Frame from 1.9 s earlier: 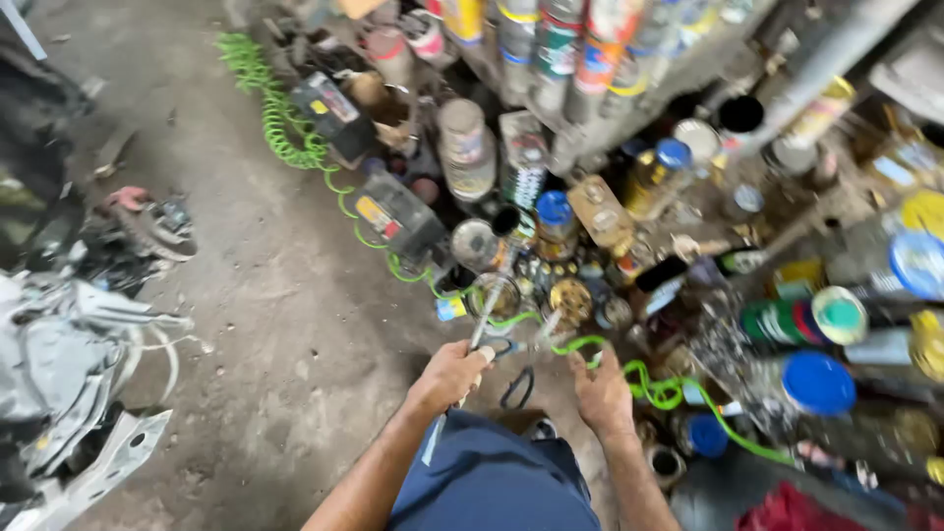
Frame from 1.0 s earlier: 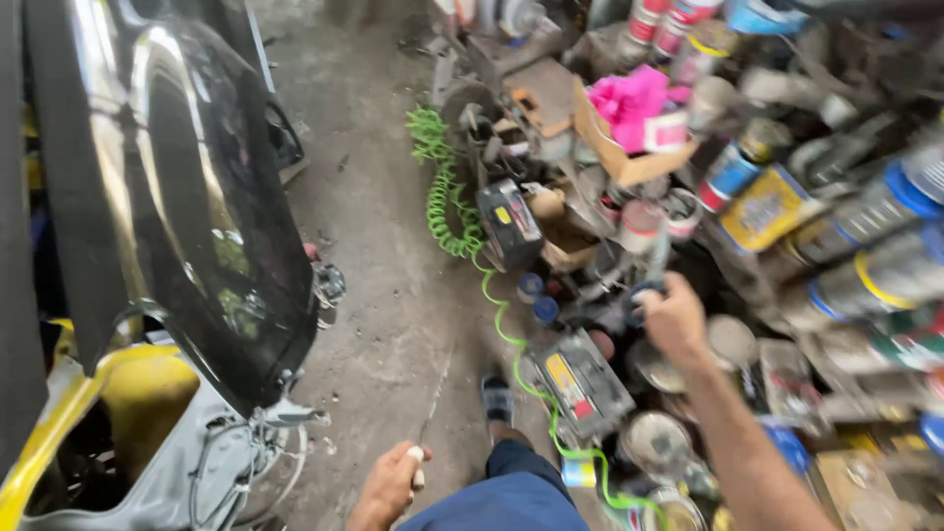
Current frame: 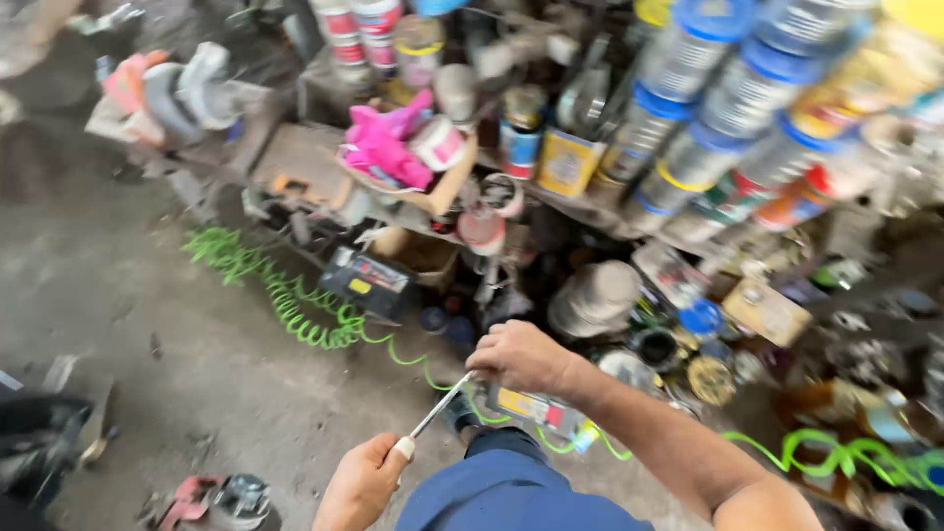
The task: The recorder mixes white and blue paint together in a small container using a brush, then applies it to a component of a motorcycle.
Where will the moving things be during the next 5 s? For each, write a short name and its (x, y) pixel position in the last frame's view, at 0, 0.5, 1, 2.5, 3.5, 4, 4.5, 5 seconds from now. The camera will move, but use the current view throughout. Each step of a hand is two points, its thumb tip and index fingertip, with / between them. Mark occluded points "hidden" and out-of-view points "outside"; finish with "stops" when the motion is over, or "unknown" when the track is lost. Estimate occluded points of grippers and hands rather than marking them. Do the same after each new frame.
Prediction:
long paint-stained metal stirring stick: (432, 414) (548, 514) outside outside hidden outside outside outside
left hand: (410, 445)/(406, 463) (504, 527)/(488, 528) outside outside (773, 287)/(797, 266) (779, 249)/(812, 226) (789, 265)/(829, 227) (874, 524)/(860, 510)
right hand: (479, 382)/(475, 373) (613, 500)/(610, 491) outside outside unknown

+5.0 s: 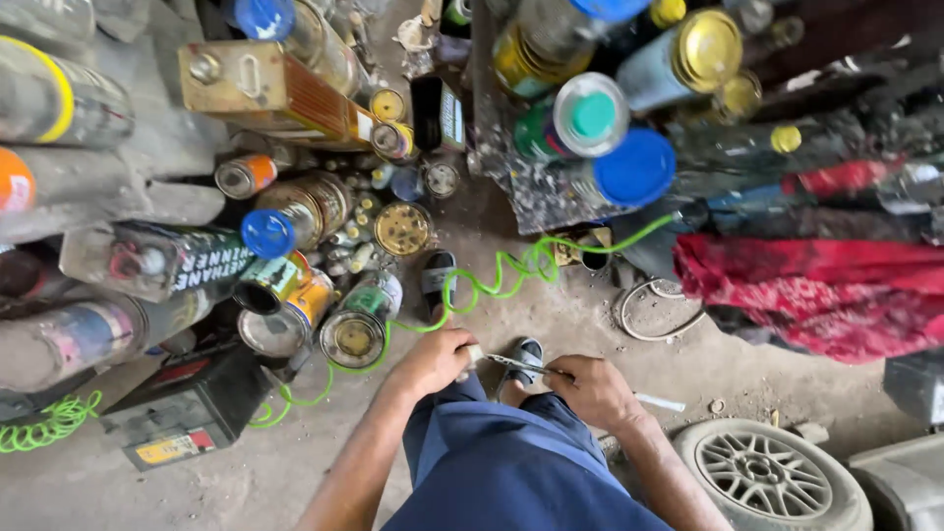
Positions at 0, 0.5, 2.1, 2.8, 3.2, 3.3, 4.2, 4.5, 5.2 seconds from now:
long paint-stained metal stirring stick: (563, 376) (630, 471) (622, 472) (388, 440) (450, 482) (463, 471) (420, 420) (436, 403) (449, 423)
gold-rimmed can with light blue label: hidden hidden hidden hidden hidden hidden (558, 188) (561, 174) (534, 281)
left hand: (476, 349)/(476, 335) (532, 432)/(520, 434) (507, 441)/(503, 440) (406, 432)/(404, 430) (456, 474)/(449, 476) (473, 476)/(463, 478) (430, 415)/(427, 418) (444, 401)/(440, 406) (481, 413)/(457, 394)
right hand: (552, 380)/(551, 373) (622, 478)/(619, 466) (616, 493)/(617, 482) (593, 322)/(603, 294) (609, 177)/(618, 175) (581, 169)/(589, 169) (548, 157)/(554, 140) (554, 165)/(561, 155) (528, 288)/(541, 249)

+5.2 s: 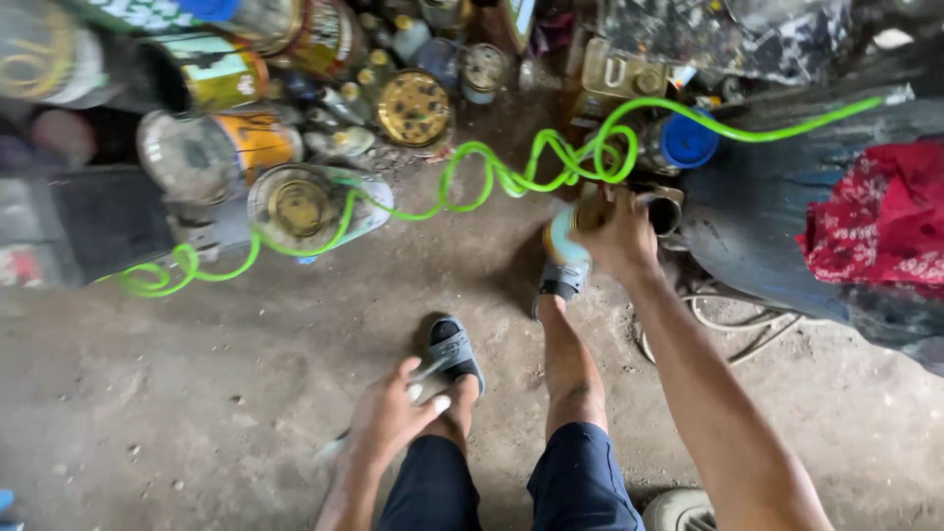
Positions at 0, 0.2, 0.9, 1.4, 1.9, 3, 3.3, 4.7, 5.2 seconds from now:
long paint-stained metal stirring stick: (389, 398) (410, 395) (436, 340) (499, 118) (313, 63) hidden hidden hidden hidden
gold-rimmed can with light blue label: (578, 233) (505, 374) (646, 401) (790, 206) (753, 95) hidden hidden hidden hidden
round gold metal lid with silver underside: (594, 218) (541, 360) (786, 423) hidden hidden hidden hidden hidden hidden
left hand: (441, 398)/(415, 360) (471, 439)/(432, 344) outside/(543, 270) (673, 400)/(647, 34) (582, 327)/outside unknown
right hand: (566, 240)/(604, 189) (521, 390)/(546, 302) outside/(676, 220) (863, 398)/outside (762, 305)/outside unknown

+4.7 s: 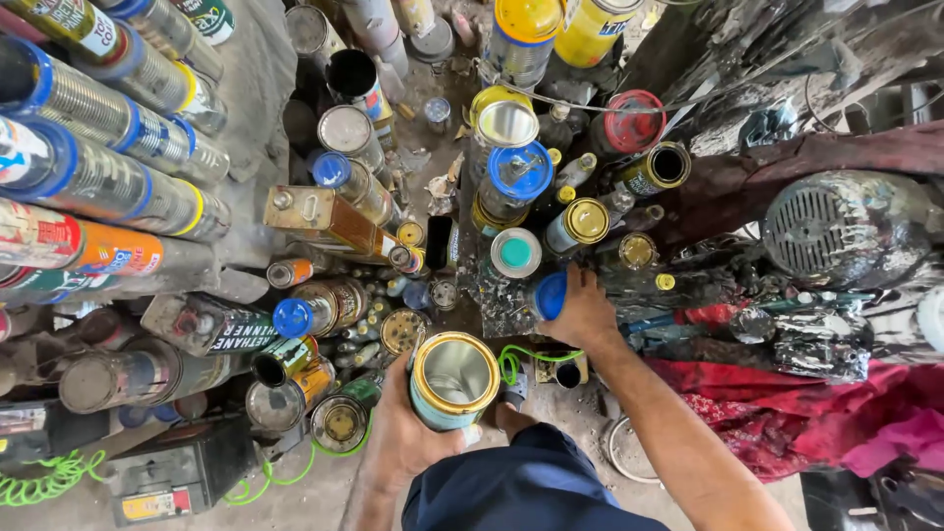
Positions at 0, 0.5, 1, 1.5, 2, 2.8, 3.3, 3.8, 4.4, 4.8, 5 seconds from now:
long paint-stained metal stirring stick: hidden hidden hidden hidden hidden (470, 323) (439, 347) (481, 324) (489, 323) (496, 317) (498, 315)
gold-rimmed can with light blue label: (453, 381) (446, 369) (430, 351) (455, 326) (466, 332) (497, 361) (504, 338) (521, 323) stops
thin flat gray metal strip: (571, 103) (567, 103) (573, 90) (656, 85) (698, 112) stops
left hand: (472, 430)/(427, 350) (469, 420)/(416, 344) (458, 396)/(405, 331) (480, 375)/(420, 303) (486, 378)/(429, 303) (502, 413)/(463, 337) (459, 360)/(450, 350) (487, 338)/(475, 334) (496, 338)/(485, 333) (501, 336)/(486, 326) (501, 335)/(485, 324)
right hand: (545, 329)/(579, 262) (586, 134)/(587, 118) (570, 114)/(571, 108) (663, 98)/(656, 90) (785, 117)/(789, 118) (499, 404)/(511, 334) (485, 363)/(535, 316) (540, 365)/(574, 315) (556, 330)/(561, 269) (561, 333)/(570, 264) (567, 323)/(579, 269)

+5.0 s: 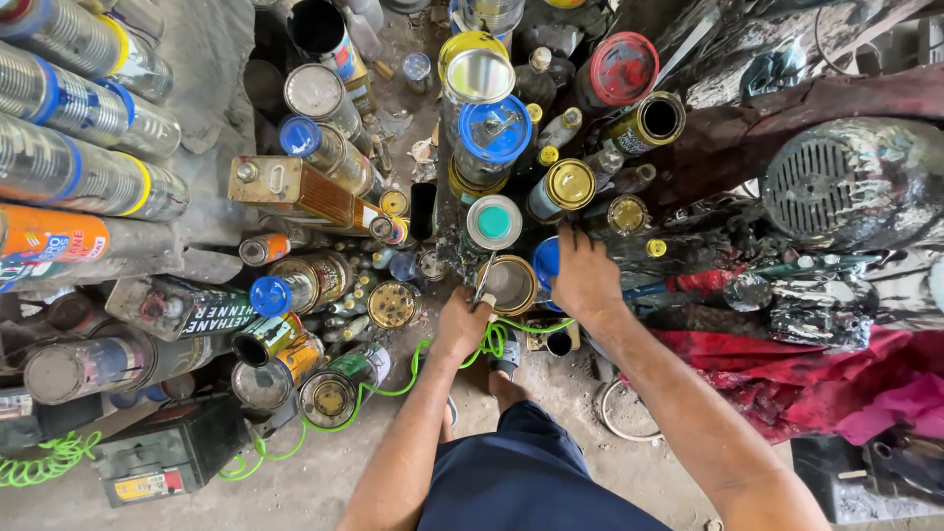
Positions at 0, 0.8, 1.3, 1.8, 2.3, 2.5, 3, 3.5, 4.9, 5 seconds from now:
long paint-stained metal stirring stick: (482, 282) (473, 281) (476, 281) (470, 283) (468, 309) (459, 312) (457, 307) (594, 377) (618, 254) (613, 257)
blue plastic lid: (553, 261) (544, 303) (543, 328) (601, 257) (498, 120) (495, 119) (505, 121) stops
left hand: (486, 302)/(470, 291) (477, 303)/(464, 293) (480, 299)/(463, 289) (479, 303)/(462, 294) (474, 323)/(460, 313) (470, 324)/(459, 314) (480, 304)/(483, 299) (565, 330)/(587, 338) (578, 305)/(566, 297) (580, 301)/(568, 298)
right hand: (551, 286)/(562, 230) (545, 326)/(555, 316) (548, 357)/(556, 353) (601, 296)/(622, 295) (515, 153)/(516, 152) (513, 159)/(516, 156) (521, 191)/(531, 174) (643, 400)/(623, 382) (588, 255)/(584, 251) (588, 254)/(586, 250)

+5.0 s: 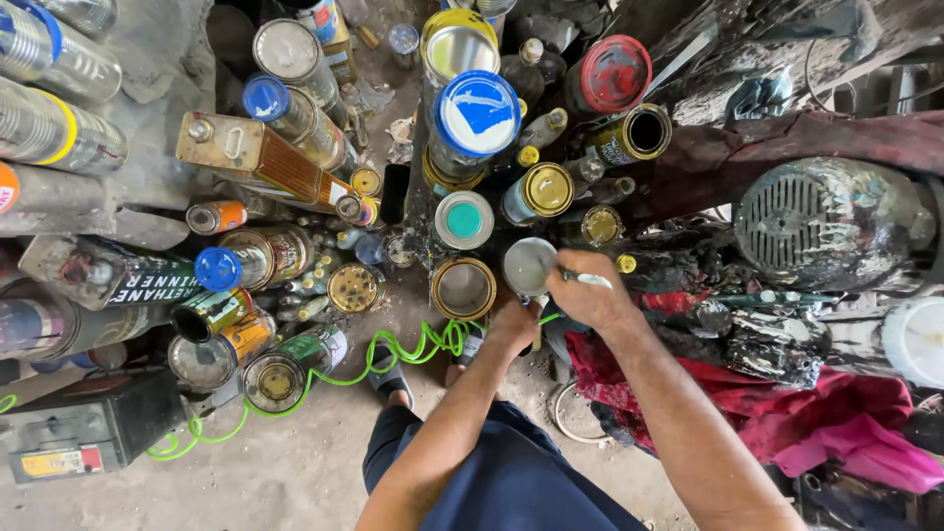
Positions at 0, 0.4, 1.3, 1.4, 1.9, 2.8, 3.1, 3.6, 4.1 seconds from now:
long paint-stained metal stirring stick: (572, 276) (594, 285) (579, 416) (581, 437) (503, 479) (482, 405) (499, 400) (502, 389) (503, 406)
ribbed silver tin of pale paint: (529, 267) (532, 269) (542, 307) (537, 324) (438, 336) (412, 344) (423, 344) (421, 341) (417, 340)
left hand: (538, 311)/(527, 307) (535, 313)/(509, 290) (507, 362)/(500, 329) (495, 349)/(480, 306) (419, 353)/(401, 298) (372, 377)/(369, 315) (384, 385)/(378, 314) (381, 377)/(374, 311) (376, 377)/(368, 313)
right hand: (548, 271)/(547, 266) (537, 282)/(559, 243) (536, 340)/(570, 268) (533, 365)/(560, 281) (435, 410)/(429, 303) (408, 402)/(405, 387) (419, 398)/(417, 386) (414, 391)/(416, 379) (411, 394)/(412, 383)

